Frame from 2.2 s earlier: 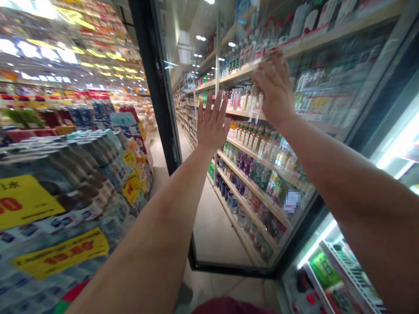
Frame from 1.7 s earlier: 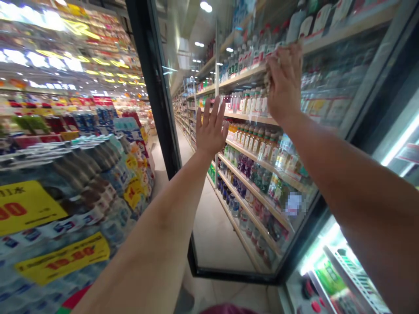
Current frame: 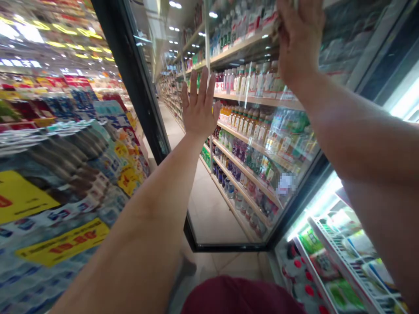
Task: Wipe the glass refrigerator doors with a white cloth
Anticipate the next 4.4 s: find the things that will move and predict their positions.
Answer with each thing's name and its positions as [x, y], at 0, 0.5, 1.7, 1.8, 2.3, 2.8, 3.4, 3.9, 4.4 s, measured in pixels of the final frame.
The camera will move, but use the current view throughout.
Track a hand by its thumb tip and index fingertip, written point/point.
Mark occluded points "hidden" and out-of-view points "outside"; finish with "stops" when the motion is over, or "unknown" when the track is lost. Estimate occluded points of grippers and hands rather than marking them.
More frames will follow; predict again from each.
white cloth: [280, 26] [316, 28] [302, 61] [328, 37] [319, 58] [334, 95] [303, 127] [258, 143] [241, 160]
left hand: [223, 102]/[214, 76] [223, 102]/[214, 76] [222, 103]/[216, 76] [224, 103]/[214, 78] [217, 115]/[204, 94] [213, 158]/[196, 143] [207, 170]/[196, 156] stops
right hand: [275, 34]/[269, 10] [301, 48]/[294, 26] [289, 83]/[282, 63] [305, 62]/[302, 39] [303, 80]/[295, 63] [322, 108]/[317, 92] [289, 141]/[288, 126] [253, 159]/[243, 148] [238, 171]/[227, 163]

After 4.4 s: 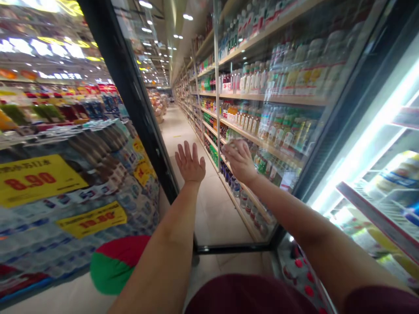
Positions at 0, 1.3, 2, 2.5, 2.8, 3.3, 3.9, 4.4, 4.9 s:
white cloth: [233, 148] [235, 143] [244, 177] [262, 183] [295, 154] [287, 147] [259, 135] [262, 140] [231, 171]
right hand: [230, 159]/[220, 151] [230, 156]/[221, 147] [246, 184]/[235, 181] [264, 187]/[252, 183] [286, 162]/[287, 151] [283, 153]/[288, 139] [254, 144]/[252, 126] [260, 150]/[255, 137] [232, 182]/[221, 179]

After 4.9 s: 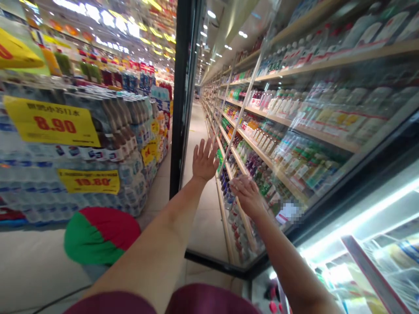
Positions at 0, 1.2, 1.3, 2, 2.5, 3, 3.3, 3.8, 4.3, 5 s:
white cloth: [240, 183] [231, 185] [239, 178] [274, 151] [232, 177] [230, 164] [238, 169] [242, 172] [268, 164] [301, 190]
left hand: [218, 158]/[216, 144] [218, 159]/[216, 145] [218, 159]/[216, 145] [218, 160]/[216, 145] [203, 177]/[199, 163] [199, 182]/[196, 172] [207, 166]/[207, 154] [218, 148]/[219, 130] stops
right hand: [237, 193]/[227, 187] [228, 195]/[219, 188] [238, 188]/[228, 181] [263, 158]/[261, 144] [229, 189]/[221, 177] [224, 173]/[218, 161] [234, 175]/[226, 167] [240, 182]/[233, 175] [261, 174]/[258, 165] [295, 190]/[297, 181]

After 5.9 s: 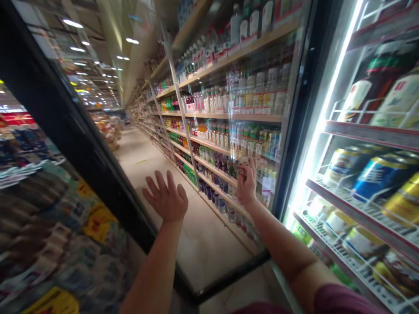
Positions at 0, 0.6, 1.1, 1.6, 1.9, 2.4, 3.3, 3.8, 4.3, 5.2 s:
white cloth: [245, 167] [240, 156] [239, 151] [232, 144] [209, 181] [205, 172] [192, 196] [190, 219] [174, 197] [167, 209]
left hand: [180, 185]/[169, 172] [180, 186]/[170, 173] [181, 187]/[171, 174] [181, 187]/[170, 175] [181, 187]/[171, 174] [179, 187]/[170, 173] [189, 194]/[188, 182] [197, 223]/[193, 209] [181, 203]/[177, 192] [185, 209]/[167, 200]
right hand: [242, 174]/[238, 169] [236, 166]/[229, 159] [237, 164]/[230, 153] [228, 157]/[221, 148] [209, 190]/[198, 188] [204, 180]/[192, 177] [204, 188]/[199, 166] [219, 179]/[218, 164] stops

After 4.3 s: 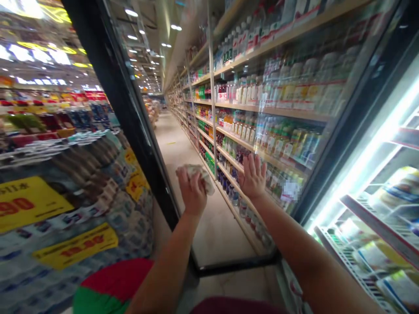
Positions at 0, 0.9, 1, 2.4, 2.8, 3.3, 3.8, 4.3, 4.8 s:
white cloth: [196, 177] [188, 186] [186, 169] [227, 197] [211, 158] [211, 159] [210, 168] [212, 173] [219, 187]
left hand: [201, 184]/[199, 173] [203, 190]/[189, 178] [202, 177]/[188, 164] [226, 204]/[229, 201] [220, 175]/[224, 164] [215, 174]/[222, 167] [211, 179]/[217, 173] [211, 182]/[218, 176] [217, 192]/[222, 190]

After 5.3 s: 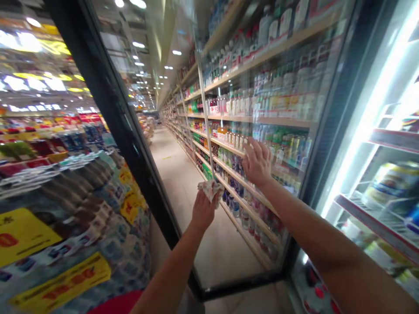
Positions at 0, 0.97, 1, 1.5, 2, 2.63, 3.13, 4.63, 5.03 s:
white cloth: [211, 191] [175, 106] [179, 112] [165, 75] [151, 35] [191, 75] [246, 95] [273, 39] [272, 43]
left hand: [211, 201]/[220, 191] [195, 123]/[187, 99] [200, 129]/[192, 106] [191, 96]/[177, 62] [185, 69]/[169, 32] [204, 98]/[203, 67] [237, 111]/[253, 74] [186, 89]/[173, 53] [183, 88]/[176, 52]
right hand: [245, 156]/[241, 144] [248, 136]/[246, 118] [248, 136]/[246, 118] [255, 99]/[258, 75] [257, 105]/[256, 81] [258, 104]/[259, 82] [241, 121]/[239, 98] [266, 26]/outside [262, 64]/[264, 38]

